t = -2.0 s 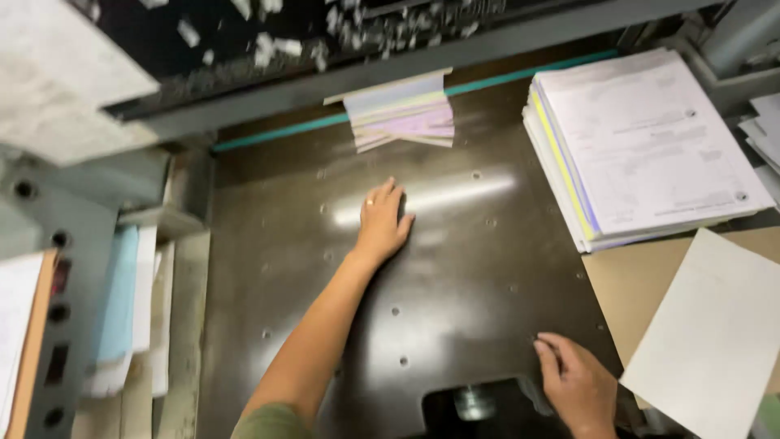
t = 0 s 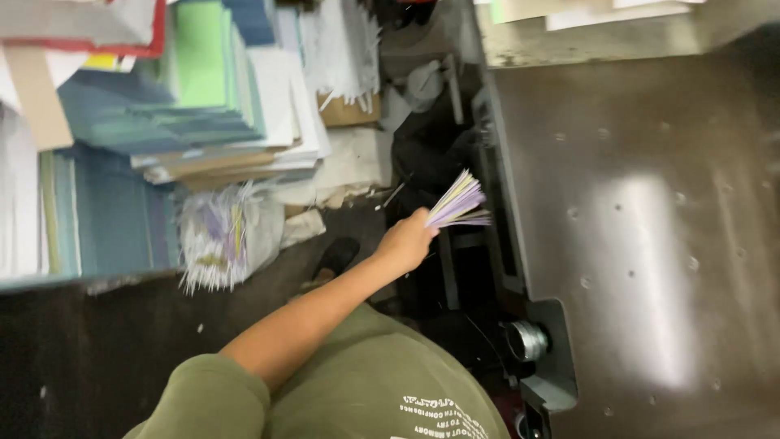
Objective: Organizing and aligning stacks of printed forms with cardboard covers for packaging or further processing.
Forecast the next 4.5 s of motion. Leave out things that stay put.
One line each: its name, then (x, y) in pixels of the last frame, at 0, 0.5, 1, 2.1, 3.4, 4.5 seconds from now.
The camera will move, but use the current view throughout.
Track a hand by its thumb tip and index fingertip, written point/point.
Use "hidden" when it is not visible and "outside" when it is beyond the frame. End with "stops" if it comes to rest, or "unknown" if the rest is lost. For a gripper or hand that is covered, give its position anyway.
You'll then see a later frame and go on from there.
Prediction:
bunch of colored paper trimmings: (455, 204) (248, 261) (293, 353) hidden hidden hidden
left hand: (439, 239)/(429, 234) (275, 256)/(270, 266) (298, 327)/(318, 350) (402, 378)/(406, 388) outside outside

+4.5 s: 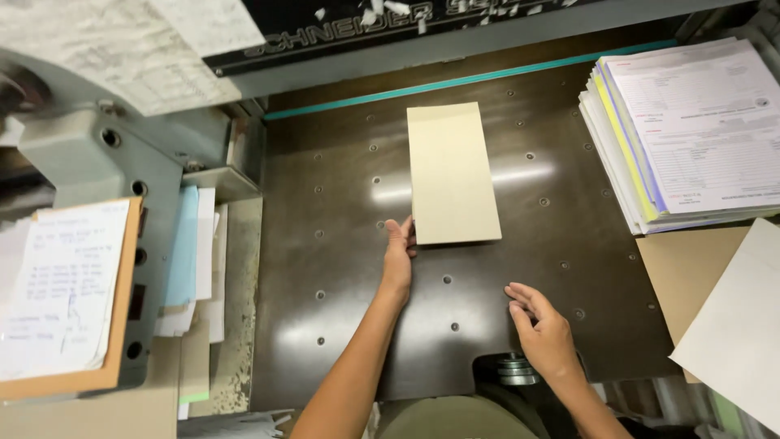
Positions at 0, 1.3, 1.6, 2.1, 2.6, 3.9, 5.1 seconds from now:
blue-edged paper stack with brown cover: hidden (429, 66) hidden hidden hidden (492, 42) (492, 42)
thick cream cardboard pad: (452, 173) (434, 48) hidden hidden hidden (479, 30) hidden
left hand: (390, 225)/(416, 217) (394, 96)/(383, 96) (380, 99)/(374, 96) (382, 85)/(373, 84) (374, 93)/(369, 101) (428, 280)/(422, 269) (429, 271)/(423, 258)
right hand: (514, 305)/(514, 283) (454, 78)/(462, 77) (452, 68)/(454, 57) (446, 77)/(451, 64) (440, 67)/(450, 62) (515, 266)/(514, 257) (522, 224)/(521, 216)

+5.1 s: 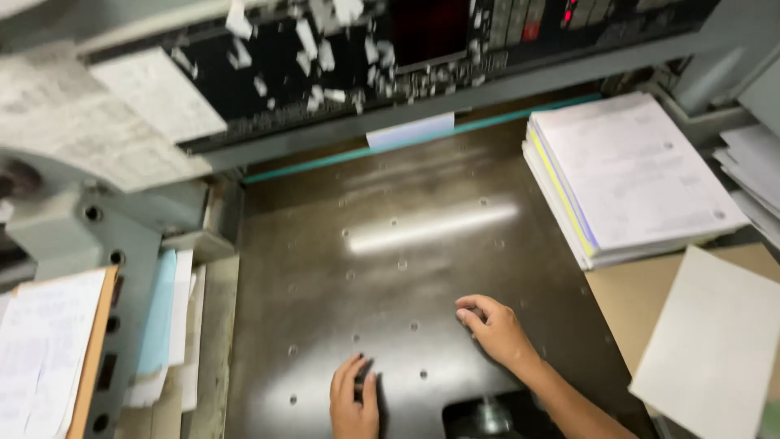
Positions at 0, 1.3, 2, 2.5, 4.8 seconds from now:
blue-edged paper stack with brown cover: (411, 132) (406, 216) (393, 264) (383, 303) outside
thick cream cardboard pad: hidden (432, 171) (386, 268) (422, 236) hidden
left hand: (371, 365)/(365, 350) (357, 259)/(338, 247) (349, 356)/(331, 334) (343, 371)/(315, 345) unknown
right hand: (460, 302)/(459, 293) (433, 214)/(430, 196) (480, 261)/(460, 272) (519, 265)/(517, 253) outside

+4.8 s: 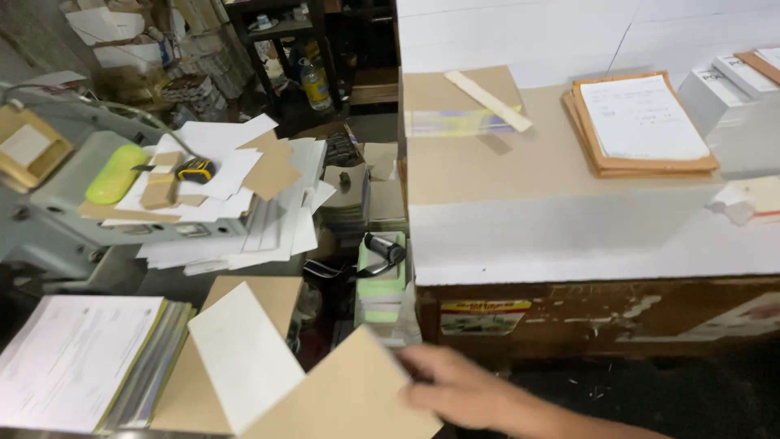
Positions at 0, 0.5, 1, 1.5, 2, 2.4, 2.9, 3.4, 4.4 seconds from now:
blue-edged paper stack with brown cover: (344, 398) (440, 141) (455, 108) (458, 108) (459, 110) (456, 103) (455, 104) (455, 104) hidden
flat cream stick: (487, 100) (487, 100) (487, 100) (487, 100) (487, 100) (487, 100) (508, 101) (524, 107) hidden
right hand: (403, 400)/(388, 378) (515, 123)/(502, 132) (512, 93)/(503, 105) (514, 95)/(505, 106) (515, 96)/(506, 106) (514, 93)/(506, 107) (505, 154)/(495, 165) (578, 199)/(564, 214) (478, 324)/(461, 332)

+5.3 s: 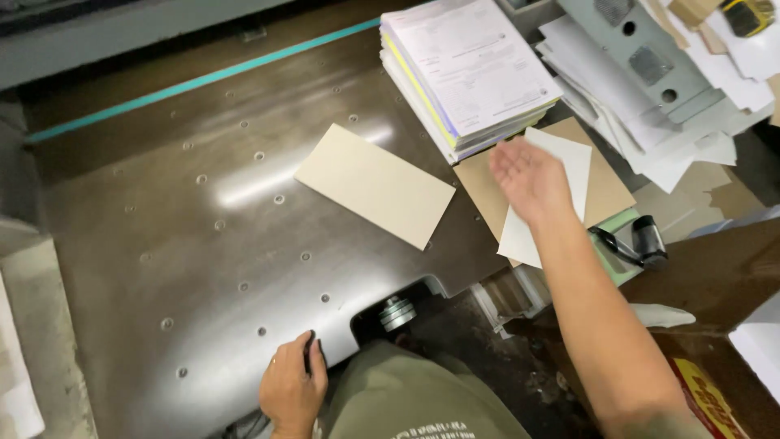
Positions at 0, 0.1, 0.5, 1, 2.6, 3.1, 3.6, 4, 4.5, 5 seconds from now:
long white card sheet: (555, 198) (555, 198) (555, 198) (555, 198) (555, 212) (720, 66) hidden hidden hidden hidden
batch of printed multicolor forms: (473, 65) (473, 65) (473, 65) (485, 32) hidden hidden (193, 335) (187, 333) (216, 287) (218, 282)
brown cardboard cover sheet: (490, 195) (490, 195) (490, 195) (490, 195) (490, 195) (490, 195) (490, 195) (520, 183) (498, 198) (449, 207)
left hand: (314, 340)/(307, 332) (311, 341)/(304, 333) (283, 335)/(280, 326) (288, 322)/(281, 311) unknown
right hand: (525, 143)/(513, 141) (525, 132)/(513, 131) (525, 105)/(510, 113) (524, 75)/(516, 69) (582, 268)/(579, 266) (700, 192)/(713, 181) (668, 162)/(662, 156) (472, 252)/(495, 229) (499, 240)/(504, 235) (443, 249)/(445, 237)

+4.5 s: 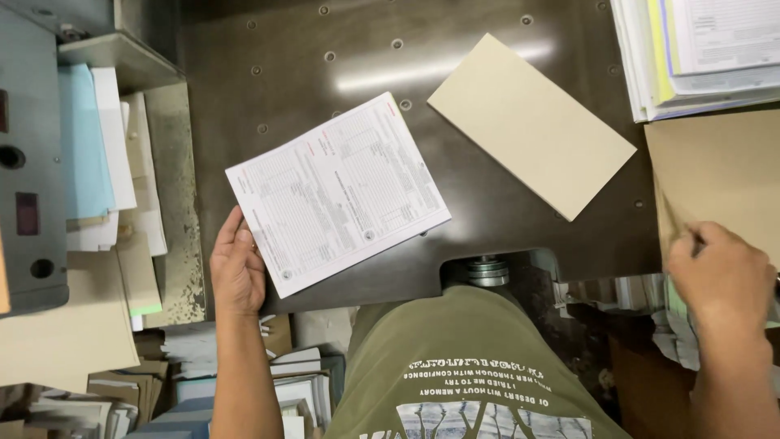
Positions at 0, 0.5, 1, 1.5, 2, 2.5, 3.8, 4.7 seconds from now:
batch of printed multicolor forms: (338, 193) (341, 189) (260, 213) (274, 225) (338, 205) (321, 184) (421, 228) (419, 225)
brown cardboard cover sheet: (719, 183) (680, 181) (383, 169) (393, 199) (361, 202) (332, 190) (350, 195) (351, 195)
left hand: (248, 229)/(245, 208) (241, 223)/(240, 204) (242, 226)/(238, 202) (279, 235)/(265, 210) (267, 231)/(252, 204) (403, 264)/(384, 205) (415, 250)/(421, 228) (419, 262)/(420, 219)
right hand: (685, 236)/(693, 231) (610, 233)/(616, 218) (293, 242)/(294, 234) (457, 218)/(485, 176) (432, 235)/(450, 202) (442, 247)/(437, 214) (465, 226)/(444, 223) (450, 240)/(449, 226)

